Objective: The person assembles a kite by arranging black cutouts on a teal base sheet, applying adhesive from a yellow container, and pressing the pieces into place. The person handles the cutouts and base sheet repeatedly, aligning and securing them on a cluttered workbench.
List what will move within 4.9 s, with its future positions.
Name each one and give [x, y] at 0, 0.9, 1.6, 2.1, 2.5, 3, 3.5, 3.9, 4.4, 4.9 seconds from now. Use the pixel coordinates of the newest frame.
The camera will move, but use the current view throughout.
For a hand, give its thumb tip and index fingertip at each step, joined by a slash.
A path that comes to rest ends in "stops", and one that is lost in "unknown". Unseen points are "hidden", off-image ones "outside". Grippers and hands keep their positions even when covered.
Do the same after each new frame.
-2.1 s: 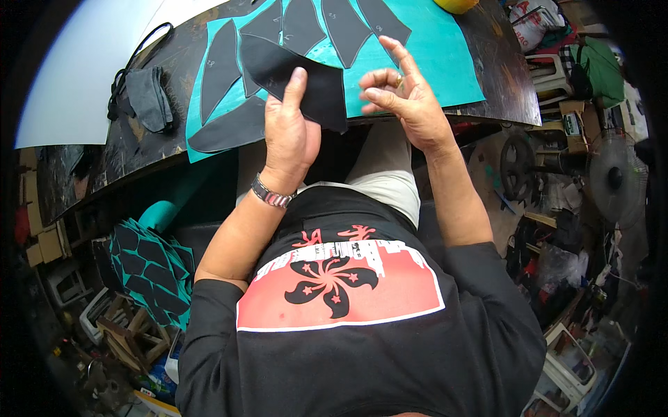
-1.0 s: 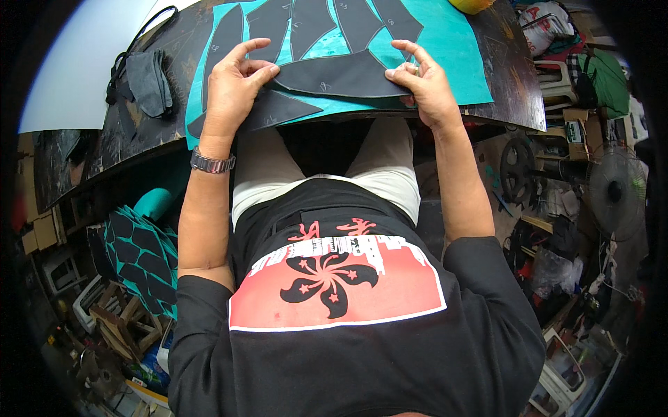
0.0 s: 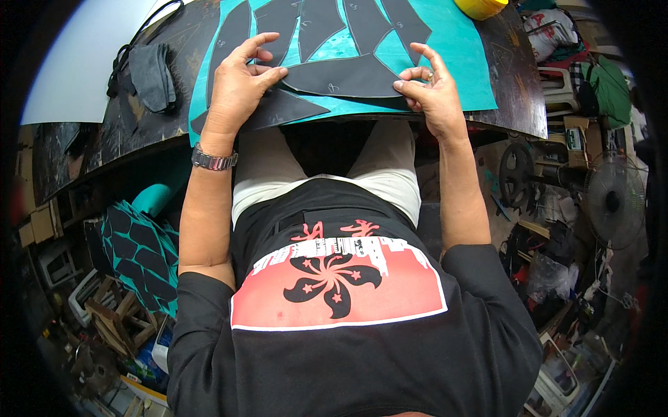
black fabric cutout: [342, 78] [342, 81] [339, 82] [343, 84] [371, 90] [358, 88] [342, 89] [325, 89] stops
left hand: [284, 71]/[277, 37] [280, 76]/[281, 43] [281, 78]/[285, 53] [280, 78]/[286, 54] [341, 118]/[363, 90] [362, 165]/[396, 105] [386, 159]/[425, 109] [324, 134]/[303, 82] [140, 126]/[113, 118] [137, 94]/[125, 83]
right hand: [395, 84]/[410, 47] [393, 92]/[407, 50] [381, 105]/[393, 60] [401, 97]/[412, 55] [397, 97]/[407, 54] [435, 105]/[455, 68] [430, 83]/[478, 54] [362, 99]/[378, 46] [150, 104]/[118, 67] [139, 89]/[136, 59]

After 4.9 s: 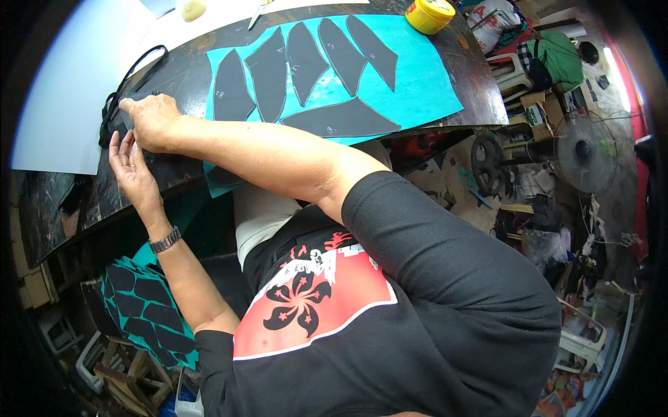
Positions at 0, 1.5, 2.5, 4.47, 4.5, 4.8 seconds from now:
black fabric cutout: hidden [396, 113] [410, 100] [433, 95] [433, 94] [442, 94]
left hand: [134, 143]/[118, 132] [394, 111]/[394, 96] [379, 89]/[373, 86] [383, 95]/[380, 87] stops
right hand: [133, 139]/[126, 107] [436, 97]/[434, 64] [434, 95]/[442, 60] [477, 93]/[493, 73] [481, 93]/[497, 73] [495, 89]/[517, 68]

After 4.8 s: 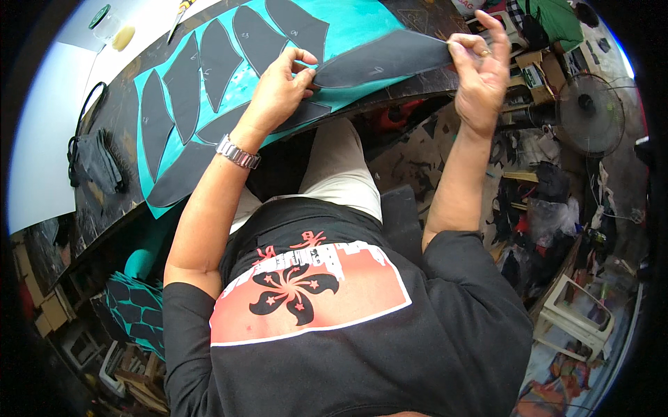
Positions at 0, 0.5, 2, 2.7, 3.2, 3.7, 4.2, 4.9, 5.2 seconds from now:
black fabric cutout: [382, 59] [357, 69] [334, 38] [331, 25] [332, 30] stops
left hand: [313, 71]/[312, 63] [295, 73]/[287, 52] [348, 15]/[340, 3] [312, 4]/outside [308, 10]/outside [317, 10]/outside [316, 12]/outside [315, 11]/outside [316, 13]/outside
right hand: [451, 42]/[479, 10] [409, 60]/[423, 31] outside [351, 37]/[373, 10] [354, 40]/[373, 13] [361, 46]/[377, 21] [360, 47]/[372, 24] stops

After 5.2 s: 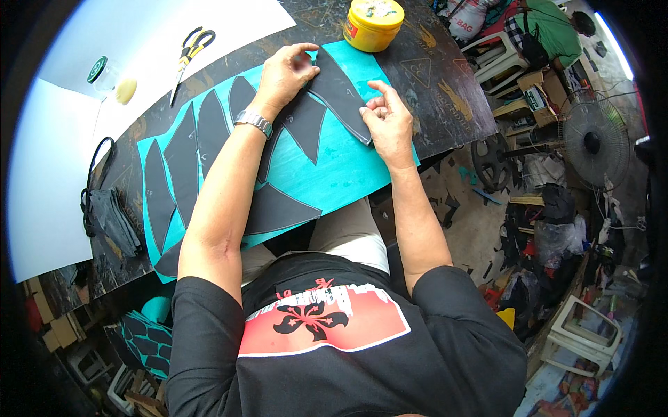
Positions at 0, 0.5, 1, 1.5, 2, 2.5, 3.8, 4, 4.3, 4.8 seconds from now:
black fabric cutout: [337, 93] [352, 112] [371, 58] [357, 91] [340, 91] [339, 91] [337, 93] stops
left hand: [316, 69]/[317, 48] [344, 86]/[346, 49] [325, 97]/[344, 75] [340, 72]/[331, 70] [310, 49]/[307, 44] [303, 54]/[289, 36] [300, 56]/[293, 38] [301, 56]/[295, 38] stops
right hand: [362, 111]/[369, 85] [359, 84]/[339, 39] [398, 62]/[424, 36] [375, 100]/[404, 64] [363, 111]/[386, 84] [365, 111]/[384, 87] [365, 111]/[378, 87] [364, 112]/[377, 88] [362, 113]/[375, 88] [362, 115]/[369, 87]

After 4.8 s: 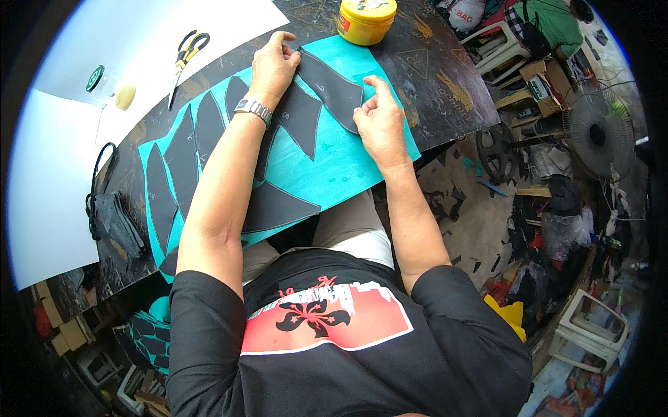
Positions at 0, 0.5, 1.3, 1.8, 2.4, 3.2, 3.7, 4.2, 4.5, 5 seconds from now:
black fabric cutout: [331, 90] [334, 88] [355, 88] stops
yellow adhesive container: [365, 24] [365, 24] [359, 19] [359, 25] [367, 27] [374, 31] [381, 27] [378, 23] stops
yellow container lid: [369, 6] [369, 6] [361, 5] [360, 8] [366, 11] [371, 15] outside [417, 29] [423, 39] [423, 39]
left hand: [297, 54]/[292, 38] [297, 56]/[296, 41] [382, 36]/[349, 7] [382, 43]/[352, 15] [384, 50]/[352, 17] [385, 53]/[354, 15] [386, 54]/[360, 20] [367, 19]/outside [345, 21]/[339, 4] [349, 128]/[346, 90]
right hand: [359, 109]/[366, 81] [366, 105]/[389, 63] [334, 14]/outside [340, 20]/outside [348, 29]/outside [359, 36]/[351, 4] outside [406, 28]/[436, 10] [425, 13]/[452, 4] [375, 6]/[392, 18]

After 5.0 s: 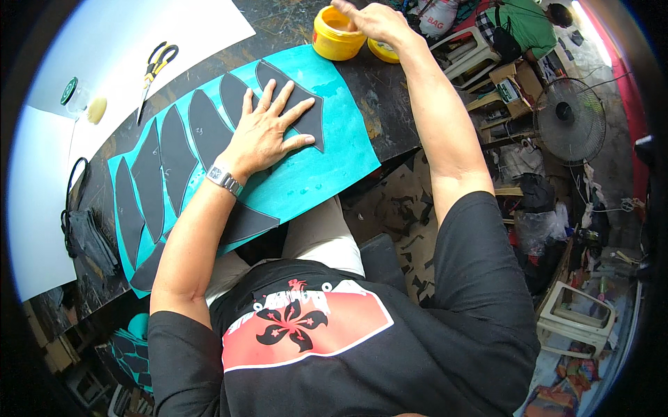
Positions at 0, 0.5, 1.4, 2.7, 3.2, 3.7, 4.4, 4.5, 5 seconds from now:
left hand: [312, 140]/[310, 101] [311, 134]/[305, 97] [307, 130]/[301, 95] [312, 109]/[302, 106] [312, 109]/[303, 106] [308, 101]/[301, 100] [270, 155]/[267, 119] [272, 150]/[268, 114] [267, 137]/[268, 107]
right hand: [341, 15]/[358, 27] [335, 17]/[352, 16] [335, 92]/[324, 81] [360, 76]/[338, 68] [325, 102]/[327, 66] [324, 113]/[315, 82] [321, 200]/[312, 163] [307, 204]/[319, 155] [283, 215]/[288, 171]

